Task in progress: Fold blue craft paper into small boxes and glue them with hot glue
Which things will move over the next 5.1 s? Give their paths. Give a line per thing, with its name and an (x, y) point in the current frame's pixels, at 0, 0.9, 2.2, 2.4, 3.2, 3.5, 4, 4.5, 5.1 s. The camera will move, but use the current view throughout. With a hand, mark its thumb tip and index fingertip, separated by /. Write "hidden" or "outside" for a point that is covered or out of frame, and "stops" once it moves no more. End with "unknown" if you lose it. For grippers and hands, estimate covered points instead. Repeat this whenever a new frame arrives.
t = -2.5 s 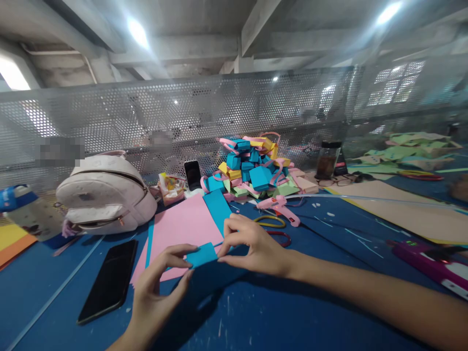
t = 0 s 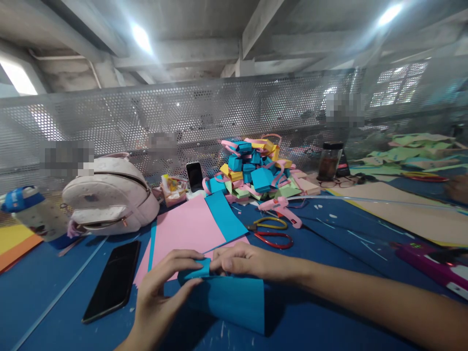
partly folded blue paper box: (221, 292) (210, 286) (214, 266) (214, 262) (212, 269) (212, 269) (214, 267) (212, 268) (211, 270)
left hand: (199, 275)/(202, 269) (198, 270)/(205, 268) (196, 263)/(199, 246) (203, 271)/(201, 244) (210, 283)/(207, 252) (208, 282)/(206, 251) (205, 276)/(203, 248) (207, 278)/(205, 249) (211, 281)/(208, 251)
right hand: (223, 267)/(209, 284) (218, 269)/(214, 269) (225, 244)/(222, 246) (224, 244)/(219, 241) (219, 268)/(218, 266) (220, 263)/(220, 262) (222, 249)/(221, 248) (218, 264)/(213, 259) (218, 266)/(217, 265)

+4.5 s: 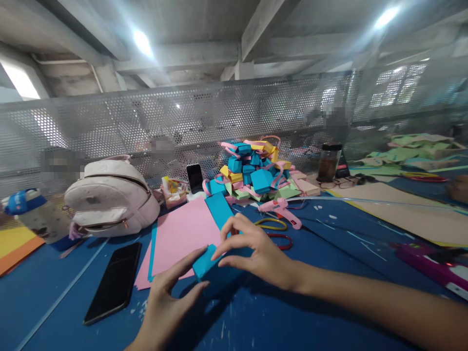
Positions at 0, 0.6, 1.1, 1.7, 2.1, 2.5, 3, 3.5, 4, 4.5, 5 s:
partly folded blue paper box: (211, 268) (210, 271) (212, 264) (209, 268) (209, 265) (211, 265) (212, 261) (208, 262) (206, 263) (204, 265) (213, 257)
left hand: (207, 279)/(204, 250) (210, 282)/(208, 252) (206, 275)/(204, 247) (206, 278)/(205, 249) (204, 277)/(204, 248) (205, 276)/(203, 248) (202, 270)/(201, 245) (199, 268)/(198, 243) (195, 265)/(200, 255) (205, 283)/(205, 289) (214, 304)/(209, 310)
right hand: (217, 264)/(213, 260) (218, 266)/(217, 266) (221, 244)/(221, 243) (218, 263)/(215, 260) (218, 252)/(218, 253) (219, 253)/(218, 251) (222, 235)/(224, 239) (222, 248)/(227, 252) (218, 257)/(214, 258) (212, 287)/(214, 287) (213, 328)/(214, 317)

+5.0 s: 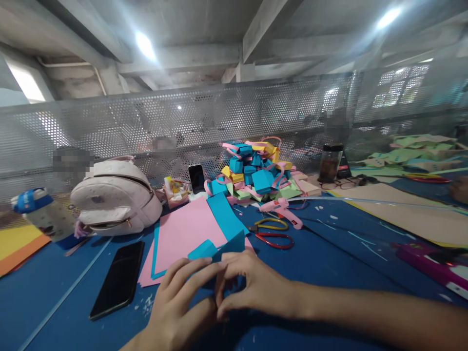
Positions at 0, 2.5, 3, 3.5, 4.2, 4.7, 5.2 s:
right hand: (215, 320)/(217, 309) (230, 256)/(225, 246) (240, 244)/(228, 252) (245, 263)/(234, 271) (219, 254)/(214, 233) (212, 247)/(213, 242) (248, 233)/(248, 236)

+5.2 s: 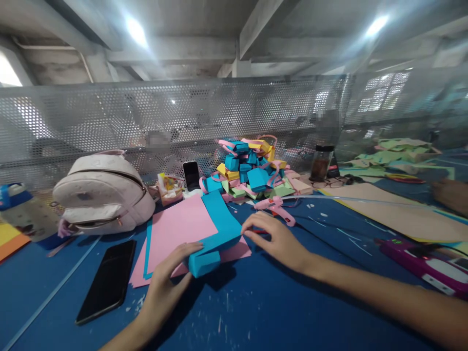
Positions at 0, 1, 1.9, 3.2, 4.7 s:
partly folded blue paper box: (211, 252) (205, 242) (209, 238) (208, 247) (207, 228)
pink hot glue gun: (274, 206) (258, 210) (236, 242) (239, 235) (240, 243)
left hand: (195, 266)/(201, 249) (183, 256)/(194, 237) (185, 257)/(204, 239) (208, 279)/(191, 227) (204, 256)/(174, 221)
right hand: (245, 231)/(245, 235) (258, 223)/(258, 228) (241, 252)/(241, 263) (243, 245)/(241, 255) (244, 253)/(241, 260)

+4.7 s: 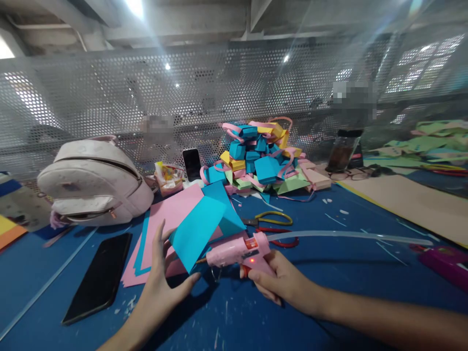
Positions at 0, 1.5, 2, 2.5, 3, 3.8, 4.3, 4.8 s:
pink hot glue gun: (243, 253) (241, 254) (241, 253) (244, 250) (245, 245) (248, 237) stops
right hand: (247, 269)/(243, 271) (248, 270)/(249, 279) (248, 267)/(252, 277) (250, 266)/(252, 273) (252, 258)/(253, 268) (252, 252)/(256, 265) stops

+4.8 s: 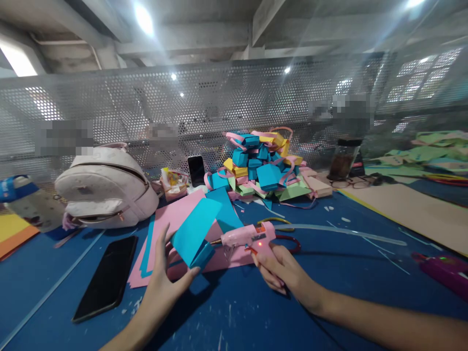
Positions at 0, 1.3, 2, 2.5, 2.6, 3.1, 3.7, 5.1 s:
partly folded blue paper box: (200, 232) (209, 234) (209, 234) (209, 233) (209, 233) (208, 233) (206, 233) (200, 233)
pink hot glue gun: (252, 238) (245, 259) (245, 259) (245, 258) (245, 258) (248, 255) (250, 249) (253, 239)
left hand: (196, 259)/(168, 225) (203, 268)/(179, 226) (202, 269)/(179, 226) (202, 270)/(179, 227) (202, 269)/(178, 227) (200, 267)/(177, 227) (199, 265)/(176, 225) (197, 260)/(172, 225)
right hand: (255, 252)/(260, 268) (251, 274)/(253, 281) (251, 274)/(253, 280) (253, 276)/(251, 278) (252, 275)/(252, 277) (255, 270)/(261, 280) (255, 263)/(260, 271) (255, 255)/(270, 276)

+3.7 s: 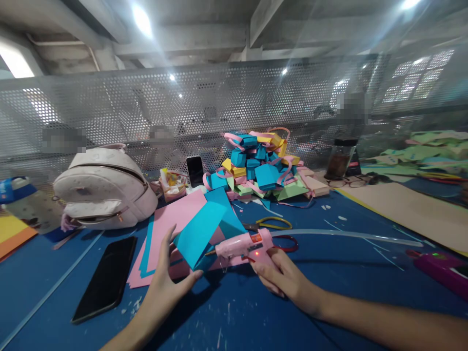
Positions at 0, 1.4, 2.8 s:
pink hot glue gun: (248, 248) (251, 238) (267, 204)
right hand: (253, 261)/(258, 269) (253, 253)/(268, 273) (272, 211)/(272, 219)

